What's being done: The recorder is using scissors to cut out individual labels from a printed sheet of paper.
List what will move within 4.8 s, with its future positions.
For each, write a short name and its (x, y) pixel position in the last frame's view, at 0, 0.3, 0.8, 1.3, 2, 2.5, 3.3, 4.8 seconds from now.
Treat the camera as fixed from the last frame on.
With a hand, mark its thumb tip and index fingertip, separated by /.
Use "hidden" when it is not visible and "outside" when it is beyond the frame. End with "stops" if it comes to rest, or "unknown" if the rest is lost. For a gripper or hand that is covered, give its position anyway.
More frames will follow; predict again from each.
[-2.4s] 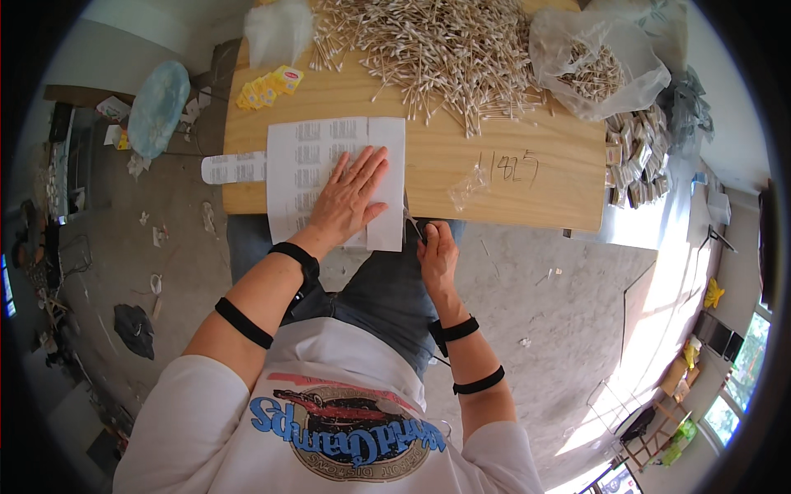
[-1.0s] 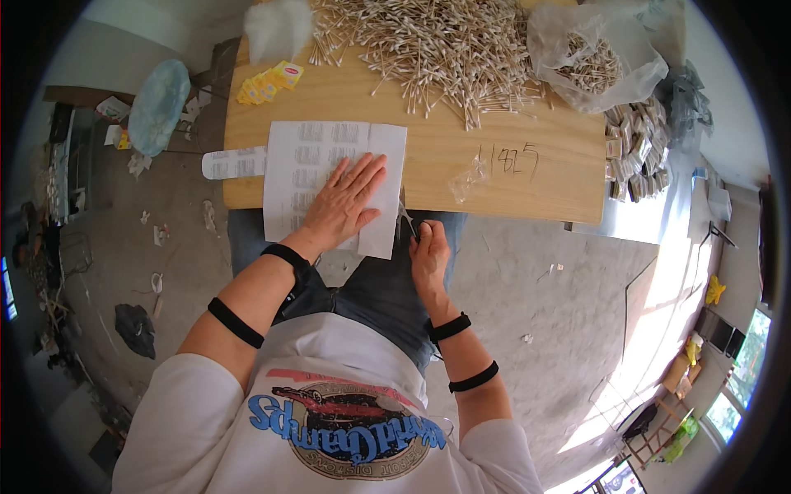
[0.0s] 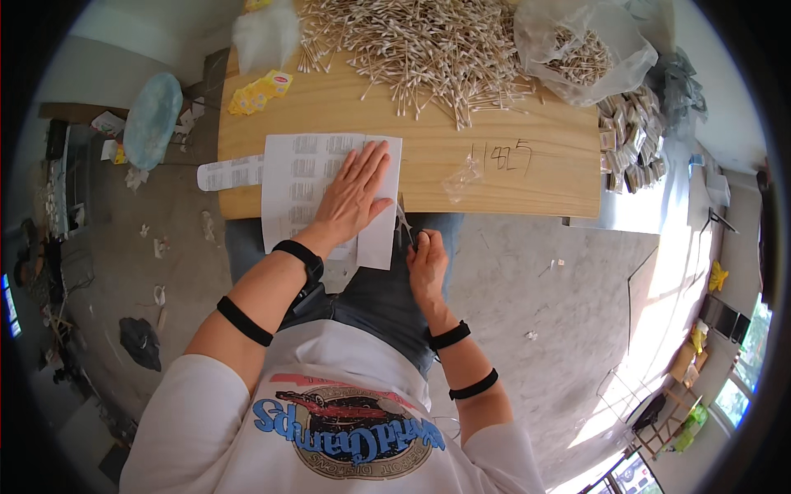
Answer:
black-handled scissors: (407, 228) (408, 226) (407, 227) (409, 229) (428, 223) (427, 248) (411, 242) (411, 220)
paper strip with blank white back: (381, 203) (381, 202) (380, 207) (381, 213) (379, 216) (381, 213) (382, 182) (385, 212)
left hand: (387, 200)/(390, 155) (385, 199)/(390, 154) (383, 204)/(389, 161) (384, 209)/(390, 166) (381, 212)/(389, 170) (381, 235)/(389, 166) (366, 239)/(382, 224) (383, 192)/(393, 150)
right hand: (422, 232)/(415, 236) (422, 229)/(416, 232) (425, 232)/(417, 234) (423, 232)/(415, 235) (443, 233)/(433, 236) (445, 254)/(435, 260) (431, 247)/(425, 253) (433, 223)/(428, 226)

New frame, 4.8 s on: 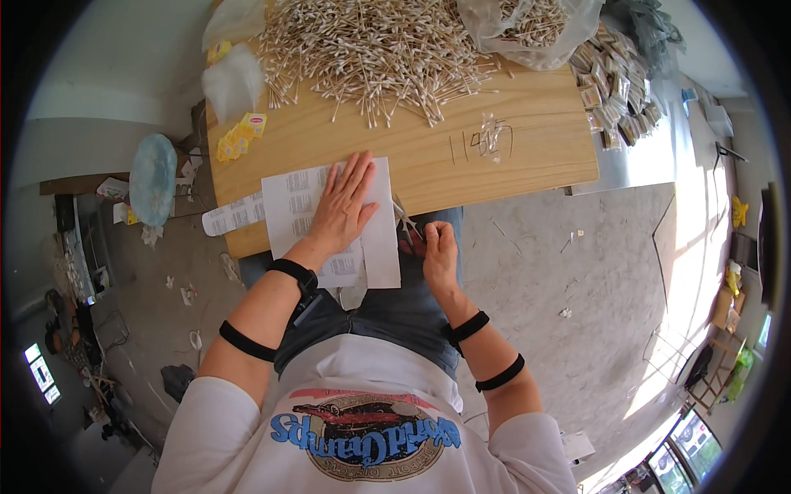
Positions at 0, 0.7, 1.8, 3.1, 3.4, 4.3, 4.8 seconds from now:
black-handled scissors: (408, 225) (407, 223) (415, 234) (413, 226) (419, 224) (426, 240) (424, 237)
printed label sheet: (324, 225) hidden hidden (329, 240) (329, 241) (326, 232) (326, 232)
paper strip with blank white back: (379, 224) hidden hidden (385, 244) (385, 244) (378, 230) (375, 227)
right hand: (429, 223)/(426, 227) (427, 218)/(424, 222) (438, 232)/(431, 238) (428, 224)/(418, 230) (437, 222)/(426, 227) (445, 240)/(429, 248) (444, 238)/(429, 248)

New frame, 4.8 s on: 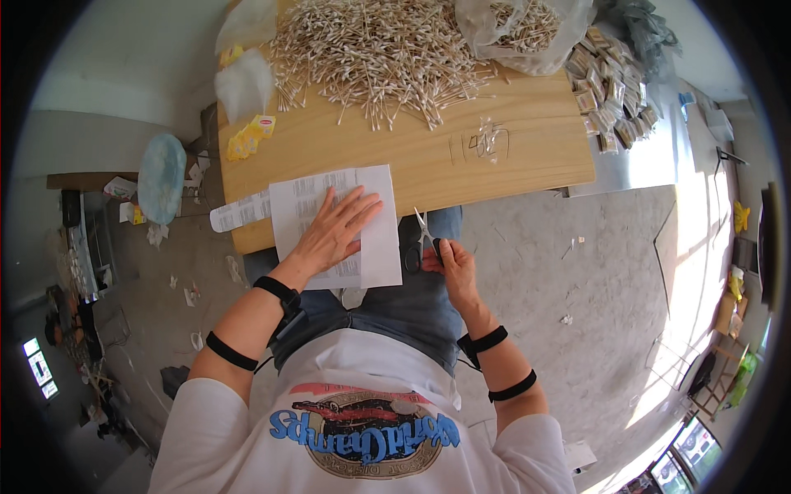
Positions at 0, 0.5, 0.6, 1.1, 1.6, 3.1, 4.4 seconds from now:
black-handled scissors: (425, 237) (405, 230) (407, 234) (405, 225) (418, 215) (421, 244) (427, 253)
paper strip with blank white back: (378, 226) (368, 202) (369, 200) (382, 225) (389, 241) hidden (390, 240)
left hand: (357, 247)/(381, 205) (352, 229)/(374, 201) (353, 230)/(372, 198) (358, 200)/(367, 167) (376, 216)/(390, 184) unknown
right hand: (445, 238)/(430, 248) (424, 222)/(416, 233) (425, 226)/(417, 236) (413, 214)/(414, 229) (429, 213)/(427, 233) (437, 245)/(442, 261) (444, 254)/(452, 272)

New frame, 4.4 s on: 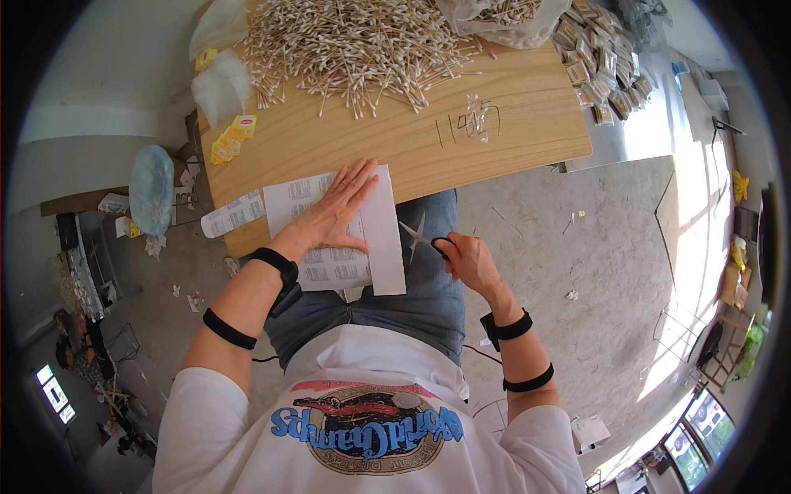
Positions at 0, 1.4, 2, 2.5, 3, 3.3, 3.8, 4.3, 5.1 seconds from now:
black-handled scissors: (423, 240) (410, 206) (411, 208) (409, 208) (410, 210) (410, 208) (411, 204) (418, 205) (410, 205)
left hand: (368, 250)/(378, 176) (354, 211)/(372, 173) (349, 209)/(374, 174) (356, 208)/(372, 175) unknown
right hand: (440, 239)/(450, 257) (422, 206)/(425, 224) (426, 209)/(429, 224) (421, 205)/(426, 221) (421, 203)/(422, 219) (423, 205)/(428, 216) (425, 200)/(425, 210) (440, 188)/(434, 198) (423, 200)/(420, 209)

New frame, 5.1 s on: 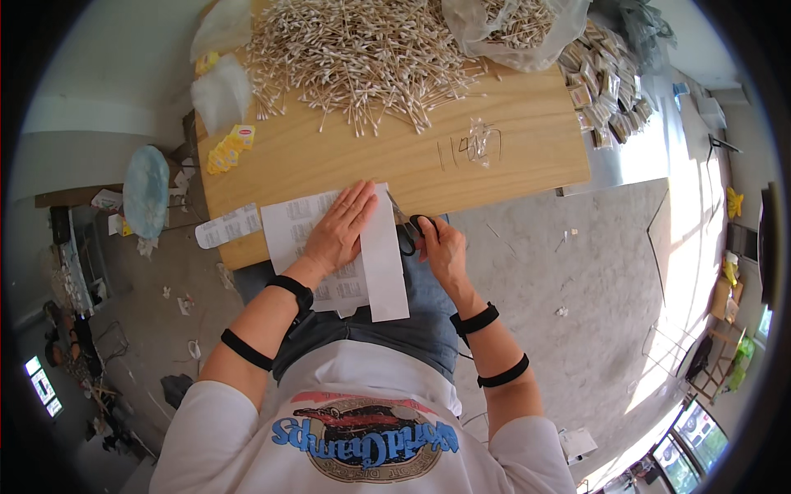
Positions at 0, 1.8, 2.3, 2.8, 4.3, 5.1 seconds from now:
black-handled scissors: (409, 226) (475, 208) (490, 210) (465, 226) (516, 153) (496, 139)
paper strip with blank white back: (383, 253) (396, 257) (386, 252) (321, 125) (349, 215) (291, 239)
left hand: (363, 229)/(377, 196) (368, 237)/(384, 205) (363, 228)/(386, 210) (336, 166)/(341, 171) (352, 209)/(347, 195) (253, 209)/(248, 190)
right hand: (422, 221)/(418, 230) (491, 223)/(477, 235) (514, 228)/(492, 239) (489, 243)/(468, 256) (537, 175)/(520, 189) (424, 193)/(428, 206)

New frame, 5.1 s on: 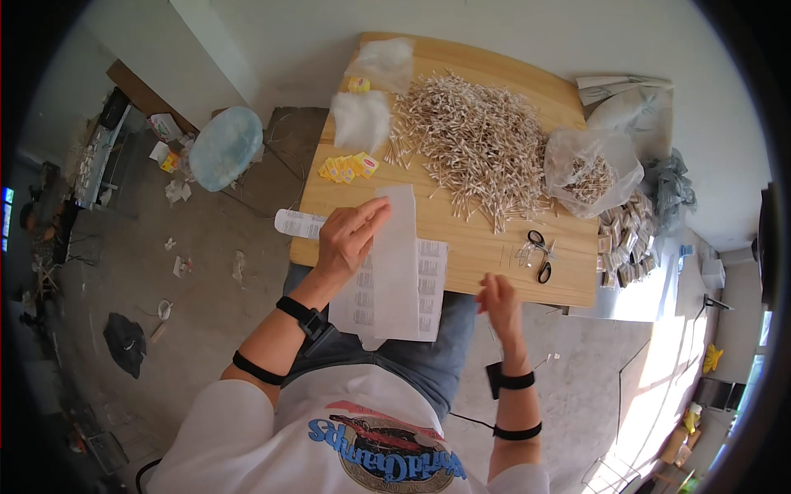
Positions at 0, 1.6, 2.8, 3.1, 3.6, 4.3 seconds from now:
paper strip with blank white back: (395, 262) (292, 231) (298, 246) (299, 247) (302, 239) (329, 231)
left hand: (374, 225)/(386, 209) (283, 231)/(239, 234) (286, 253)/(289, 255) (288, 253)/(290, 254) (285, 243)/(288, 243) (303, 223)/(299, 212)
right hand: (487, 274)/(480, 285) (347, 276)/(340, 252) (357, 286)/(348, 266) (356, 289)/(347, 274) (380, 288)/(373, 275) (546, 272)/(550, 277)

